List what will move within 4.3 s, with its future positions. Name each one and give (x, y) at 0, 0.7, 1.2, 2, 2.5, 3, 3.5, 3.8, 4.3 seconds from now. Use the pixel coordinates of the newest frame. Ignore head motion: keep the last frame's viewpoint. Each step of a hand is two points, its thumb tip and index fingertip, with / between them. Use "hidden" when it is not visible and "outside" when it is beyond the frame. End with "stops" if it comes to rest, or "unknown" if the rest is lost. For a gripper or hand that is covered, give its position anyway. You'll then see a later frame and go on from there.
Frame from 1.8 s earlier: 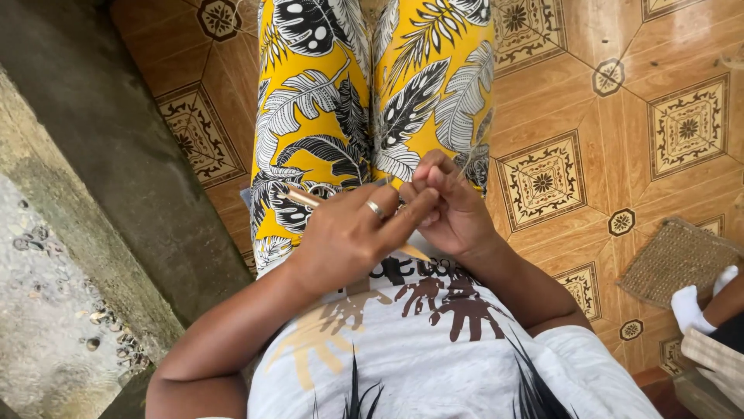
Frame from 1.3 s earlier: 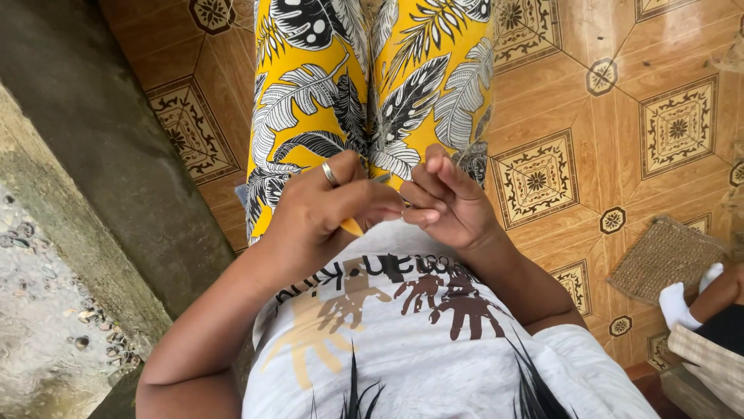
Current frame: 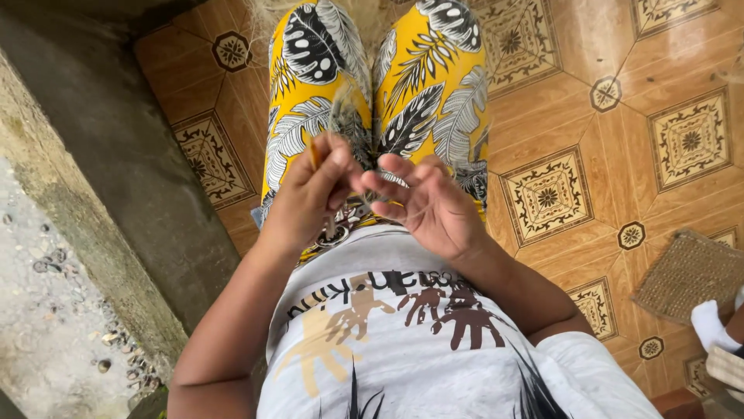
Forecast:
pointed wooden stick: (320, 177) (243, 179) (305, 188) (268, 192) (290, 214) (363, 236) (363, 233) (362, 239) (378, 233)
thin pale fiber strand: (363, 180) (330, 206) (375, 199) (380, 200) (382, 205) (409, 209) (418, 213) (414, 220) (439, 219)
left hand: (342, 151)/(349, 163) (250, 150)/(271, 157) (328, 188)/(324, 174) (292, 184)/(311, 213) (332, 192)/(347, 216) (422, 230)/(427, 218) (416, 221)/(424, 217) (407, 225)/(415, 223) (428, 218)/(436, 214)
right hand: (437, 173)/(423, 173) (429, 160)/(386, 166) (420, 156)/(402, 153) (438, 158)/(427, 156) (442, 171)/(429, 170) (446, 162)/(436, 165) (435, 172)/(425, 175) (434, 202)/(405, 196) (467, 180)/(458, 185)

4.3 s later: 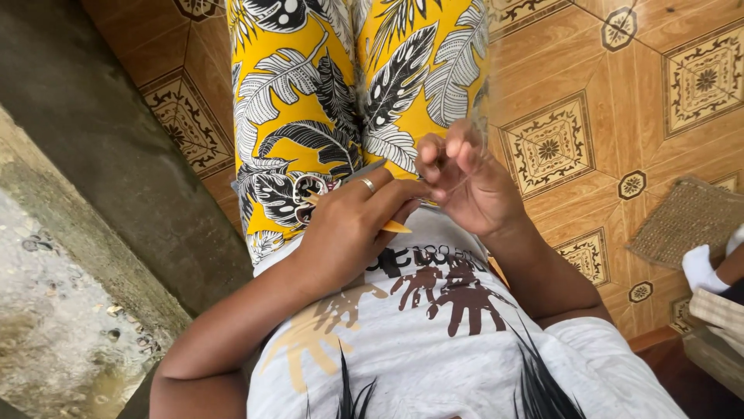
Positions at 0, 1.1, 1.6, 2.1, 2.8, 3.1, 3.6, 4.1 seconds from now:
pointed wooden stick: (363, 218) hidden (346, 164) (349, 148) (333, 150) (333, 151) (333, 152) (325, 143)
thin pale fiber strand: (432, 196) (409, 160) (400, 152) (401, 155) (388, 170) (383, 172) (376, 169) (376, 163)
left hand: (420, 197)/(429, 192) (403, 133)/(419, 168) (364, 117)/(387, 130) (402, 127)/(415, 131) (371, 119)/(387, 124) (364, 120)/(377, 123) (359, 118)/(375, 121) (365, 115)/(382, 116)
right hand: (464, 147)/(454, 153) (492, 137)/(482, 145) (487, 135)/(480, 141) (483, 130)/(475, 136) (444, 152)/(437, 146) (421, 179)/(434, 147) (419, 173)/(416, 127) (409, 164)/(408, 109)

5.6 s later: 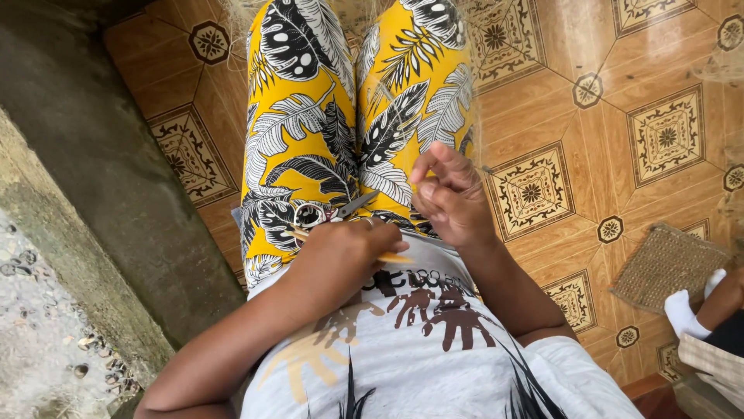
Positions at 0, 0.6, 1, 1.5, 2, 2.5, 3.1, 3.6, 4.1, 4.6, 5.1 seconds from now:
pointed wooden stick: (349, 246) (350, 175) (332, 185) (308, 197) (293, 190) (292, 220) (290, 261) (357, 276) (379, 274) (319, 232) (236, 175)
thin pale fiber strand: (418, 200) (393, 184) (377, 188) (357, 194) (354, 192) (370, 197) (393, 197) (406, 195) (412, 199) (383, 203) (331, 182)
left hand: (388, 251)/(395, 246) (363, 150)/(381, 158) (341, 158)/(360, 165) (313, 166)/(334, 173) (311, 167)/(324, 166) (358, 209)/(351, 175) (345, 263)/(349, 255) (396, 294)/(389, 296) (410, 293)/(409, 297) (382, 167)/(398, 208) (257, 167)/(280, 156)
right hand: (427, 189)/(439, 138) (425, 198)/(441, 151) (422, 197)/(427, 158) (407, 209)/(403, 171) (397, 191)/(369, 166) (415, 191)/(388, 162) (431, 192)/(411, 161) (432, 199)/(418, 174) (446, 188)/(441, 162) (451, 187)/(445, 150) (390, 182)/(377, 182)

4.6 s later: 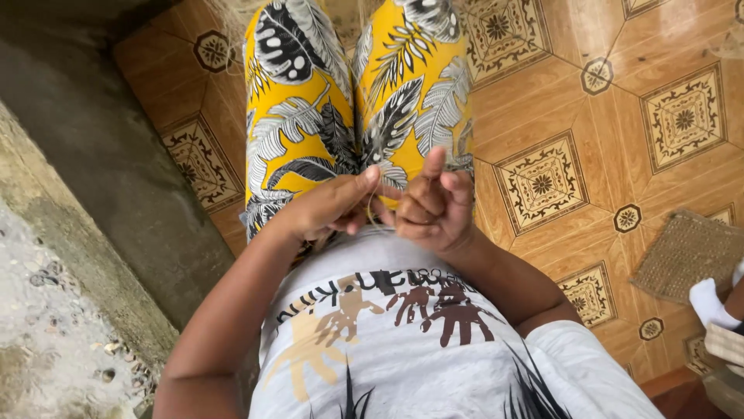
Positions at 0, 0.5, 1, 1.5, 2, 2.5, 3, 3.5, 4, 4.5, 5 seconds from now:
pointed wooden stick: (318, 232) (233, 179) (251, 193) (266, 198) (261, 196) (264, 215) (252, 259) (273, 238) (315, 260) (300, 261) (332, 259)
thin pale fiber strand: (381, 200) (327, 182) (327, 186) (330, 194) (335, 189) (344, 189) (345, 189) (345, 193) (348, 187) stops
left hand: (378, 165)/(398, 204) (253, 171)/(276, 158) (269, 178)/(270, 144) (280, 171)/(287, 140) (281, 172)/(286, 150) (302, 237)/(286, 214) (301, 258)/(309, 254) (330, 230)/(322, 228) (349, 272)/(354, 266) (337, 275)/(345, 265) (363, 268)/(364, 268)
right hand: (449, 182)/(439, 145) (387, 179)/(373, 180) (362, 177)/(347, 171) (349, 185)/(360, 174) (351, 175)/(359, 170) (351, 179)/(360, 171) (358, 177)/(362, 169) (358, 187)/(363, 177) (367, 184)/(368, 173) (376, 165)/(365, 167) (362, 182)/(354, 176)

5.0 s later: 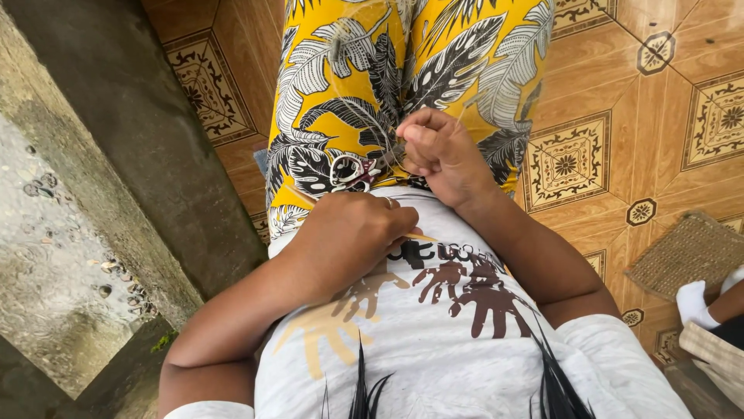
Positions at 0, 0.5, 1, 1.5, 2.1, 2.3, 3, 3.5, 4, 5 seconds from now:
pointed wooden stick: (366, 219) (372, 214) (373, 211) (348, 152) (350, 126) (345, 120) (315, 115) (322, 123) (334, 142) (335, 147)
thin pale fiber strand: (391, 140) (397, 136) (395, 137) (393, 139) (401, 134) (400, 132) (385, 127) (380, 130) (370, 149) (375, 137)
left hand: (399, 234)/(402, 234) (413, 222)/(412, 231) (413, 214)/(415, 228) (403, 167)/(380, 143) (392, 115)/(395, 114) (381, 105)/(391, 118) (345, 92)/(363, 102) (351, 104)/(370, 115) (366, 123)/(384, 136) (357, 111)/(378, 124)
right hand: (408, 135)/(398, 127) (431, 122)/(410, 123) (414, 117)/(408, 120) (423, 122)/(414, 127) (424, 124)/(410, 125) (431, 121)/(414, 120) (450, 122)/(439, 122) (413, 174)/(382, 153) (415, 165)/(397, 170) (463, 198)/(453, 175)

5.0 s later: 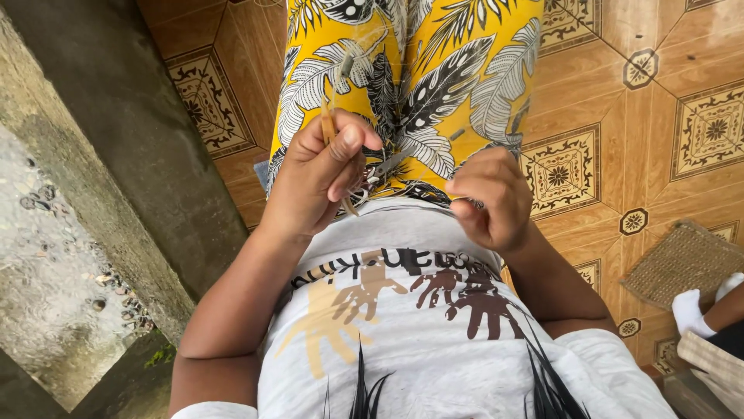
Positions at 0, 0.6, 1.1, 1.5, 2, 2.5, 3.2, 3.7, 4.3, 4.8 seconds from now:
pointed wooden stick: (336, 161) (337, 161) (338, 162) (340, 159) (333, 163) (332, 162) (318, 150) (311, 168) (343, 178) (344, 169)
thin pale fiber strand: (374, 151) (376, 138) (379, 138) (362, 183) (356, 187) (356, 187) (345, 185) (349, 182) (375, 184) (393, 174)
left hand: (358, 127)/(377, 140) (345, 121)/(367, 131) (345, 122)/(359, 134) (346, 122)/(361, 101) (346, 131)/(358, 97) (345, 131)/(354, 86) (341, 130)/(351, 80) (343, 167)/(354, 113) (374, 173)/(390, 125) (377, 174)/(396, 131)
right hand: (458, 209)/(448, 187) (421, 146)/(419, 134) (404, 139)/(422, 74) (439, 131)/(459, 63) (420, 145)/(443, 88) (482, 140)/(487, 117) (473, 167)/(463, 168) (429, 200)/(417, 175) (471, 142)/(467, 135) (473, 142)/(437, 128)

